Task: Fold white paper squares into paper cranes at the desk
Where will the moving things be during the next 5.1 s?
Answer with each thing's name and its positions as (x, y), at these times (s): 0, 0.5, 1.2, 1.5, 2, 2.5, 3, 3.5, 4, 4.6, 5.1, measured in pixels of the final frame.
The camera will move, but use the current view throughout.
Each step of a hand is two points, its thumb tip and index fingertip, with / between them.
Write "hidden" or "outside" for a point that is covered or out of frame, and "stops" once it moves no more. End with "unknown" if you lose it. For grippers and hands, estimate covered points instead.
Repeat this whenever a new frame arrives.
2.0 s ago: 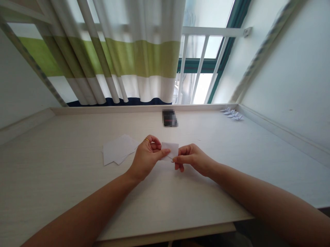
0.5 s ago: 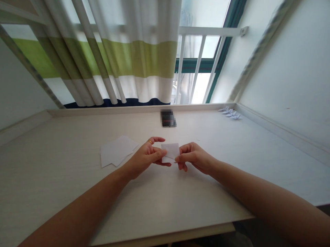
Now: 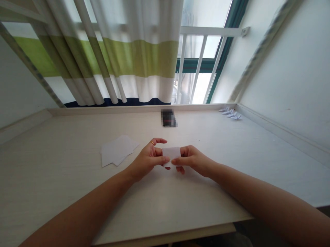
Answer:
folded white origami paper: (171, 156) (164, 148) (168, 148) (169, 154) (169, 159) (171, 159) stops
left hand: (171, 158)/(167, 143) (164, 148)/(159, 136) (166, 147)/(161, 143) (167, 153)/(168, 147) (167, 161)/(171, 151) (170, 164)/(173, 153) (169, 162)/(172, 150) (169, 163)/(173, 152) (170, 162)/(173, 150) (170, 163)/(172, 149) (173, 162)/(173, 150)
right hand: (171, 162)/(173, 165) (175, 157)/(178, 162) (170, 164)/(173, 162) (176, 160)/(179, 151) (177, 166)/(173, 158) (174, 158)/(176, 161) (178, 157)/(176, 160) (178, 158)/(175, 161) (177, 157)/(179, 159) (174, 152)/(178, 154) (173, 154)/(180, 155)

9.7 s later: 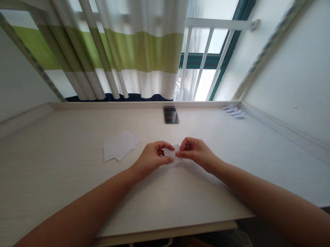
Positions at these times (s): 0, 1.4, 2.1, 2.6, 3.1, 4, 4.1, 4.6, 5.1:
folded white origami paper: (173, 154) (175, 156) (174, 157) (174, 158) (175, 158) (175, 160) stops
left hand: (176, 160)/(175, 150) (177, 163)/(176, 150) (178, 158)/(170, 149) (179, 163)/(170, 147) (178, 169)/(173, 148) (174, 157)/(170, 155) (173, 157)/(171, 153) (170, 157)/(170, 156) (170, 157)/(170, 157)
right hand: (175, 154)/(184, 150) (177, 153)/(184, 149) (176, 154)/(182, 149) (176, 157)/(182, 150) (177, 156)/(182, 148) (176, 154)/(177, 154) (176, 154)/(175, 152) (177, 156)/(174, 156) (178, 154)/(174, 155)

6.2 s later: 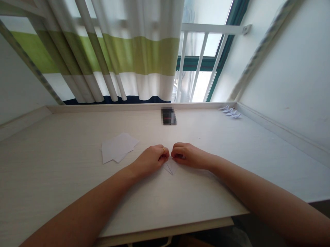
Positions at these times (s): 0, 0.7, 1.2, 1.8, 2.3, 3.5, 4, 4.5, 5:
left hand: (166, 157)/(169, 160) (165, 164)/(169, 167) (168, 164)/(165, 170) (172, 166)/(171, 170) (166, 166)/(163, 172) (169, 165)/(161, 175) (166, 162)/(164, 168) (169, 163)/(165, 169) (169, 163)/(164, 171)
right hand: (176, 158)/(173, 161) (181, 164)/(172, 167) (180, 165)/(175, 168) (179, 166)/(181, 171) (181, 165)/(179, 169) (179, 164)/(184, 168) (180, 164)/(186, 169) (179, 166)/(184, 171) (179, 164)/(183, 170)

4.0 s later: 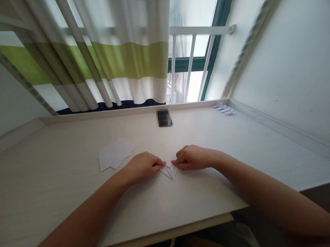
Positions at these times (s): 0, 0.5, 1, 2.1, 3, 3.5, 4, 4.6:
folded white origami paper: (170, 169) (170, 170) (170, 170) (170, 164) (167, 152) (167, 151) (171, 159) (166, 148)
left hand: (163, 164)/(163, 170) (167, 164)/(163, 171) (167, 165)/(163, 173) (172, 164)/(166, 160) (165, 146)/(161, 154) (164, 148)/(164, 152) (173, 162)/(169, 153) (167, 149)/(159, 144)
right hand: (178, 165)/(184, 169) (177, 166)/(182, 171) (177, 165)/(181, 170) (171, 156)/(170, 158) (170, 157)/(168, 148) (172, 146)/(172, 147) (170, 151)/(173, 155) (174, 151)/(173, 142)

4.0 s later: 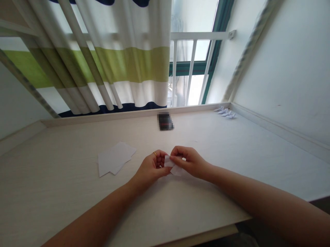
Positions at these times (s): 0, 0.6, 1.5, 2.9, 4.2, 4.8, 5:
folded white origami paper: (172, 165) (166, 153) (166, 154) (169, 154) (173, 155) (169, 156) (169, 157)
left hand: (174, 168)/(169, 159) (167, 155)/(159, 149) (168, 156)/(158, 148) (169, 160)/(163, 150) (167, 152)/(171, 155) (164, 149)/(165, 155) (165, 150)/(165, 155)
right hand: (171, 157)/(173, 161) (175, 157)/(174, 147) (175, 156)/(174, 150) (174, 159)/(171, 159) (175, 160)/(168, 162) (174, 165)/(165, 161) (173, 166)/(164, 161)

